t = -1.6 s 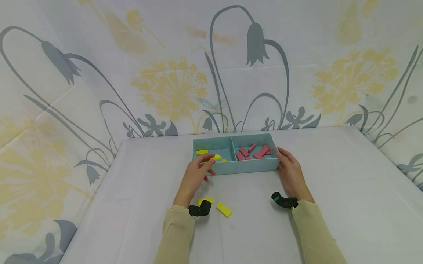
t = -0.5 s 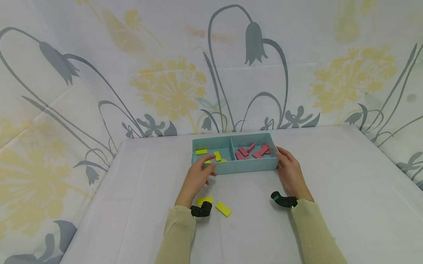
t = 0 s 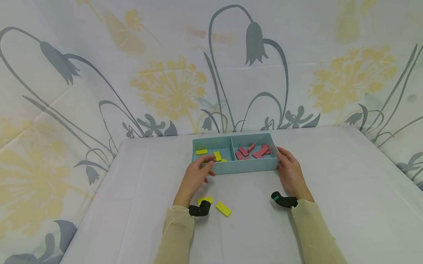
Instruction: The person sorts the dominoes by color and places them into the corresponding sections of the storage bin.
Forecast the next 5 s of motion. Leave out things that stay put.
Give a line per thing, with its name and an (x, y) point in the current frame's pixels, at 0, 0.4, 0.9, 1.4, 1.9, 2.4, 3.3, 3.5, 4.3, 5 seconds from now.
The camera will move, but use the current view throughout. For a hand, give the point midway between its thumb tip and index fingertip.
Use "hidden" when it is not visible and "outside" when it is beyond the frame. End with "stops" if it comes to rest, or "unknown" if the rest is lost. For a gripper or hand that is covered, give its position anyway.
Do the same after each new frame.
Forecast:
left hand: (217, 159) (215, 160) (213, 175) (212, 182) (211, 185) (216, 185) (218, 193) (218, 192) (216, 198) (216, 198)

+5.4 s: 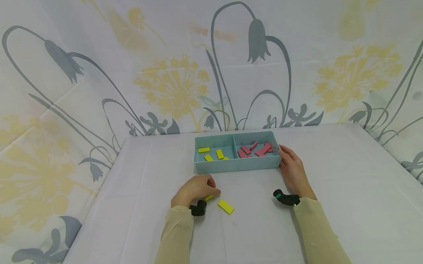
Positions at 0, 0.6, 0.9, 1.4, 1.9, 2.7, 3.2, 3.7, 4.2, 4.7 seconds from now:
yellow domino: (211, 196) (212, 189) (212, 186) (216, 184) (217, 182) (216, 161) (212, 152) stops
left hand: (218, 190) (217, 182) (216, 180) (216, 177) (217, 179) (217, 163) (215, 158) (216, 159) (215, 159) (206, 160)

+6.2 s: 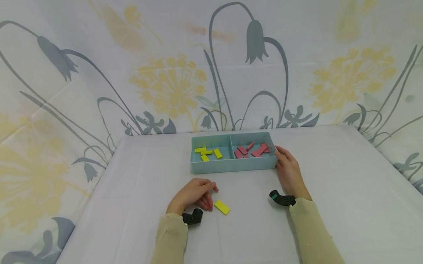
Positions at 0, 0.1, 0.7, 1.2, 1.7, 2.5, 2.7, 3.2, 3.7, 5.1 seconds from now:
yellow domino: (222, 208) (222, 208) (224, 207) (225, 207) (227, 204) (226, 200) (226, 195) (222, 181) (218, 163) hidden
left hand: (219, 188) (219, 190) (224, 195) (227, 197) (227, 195) (226, 191) (225, 188) (220, 177) (214, 164) unknown

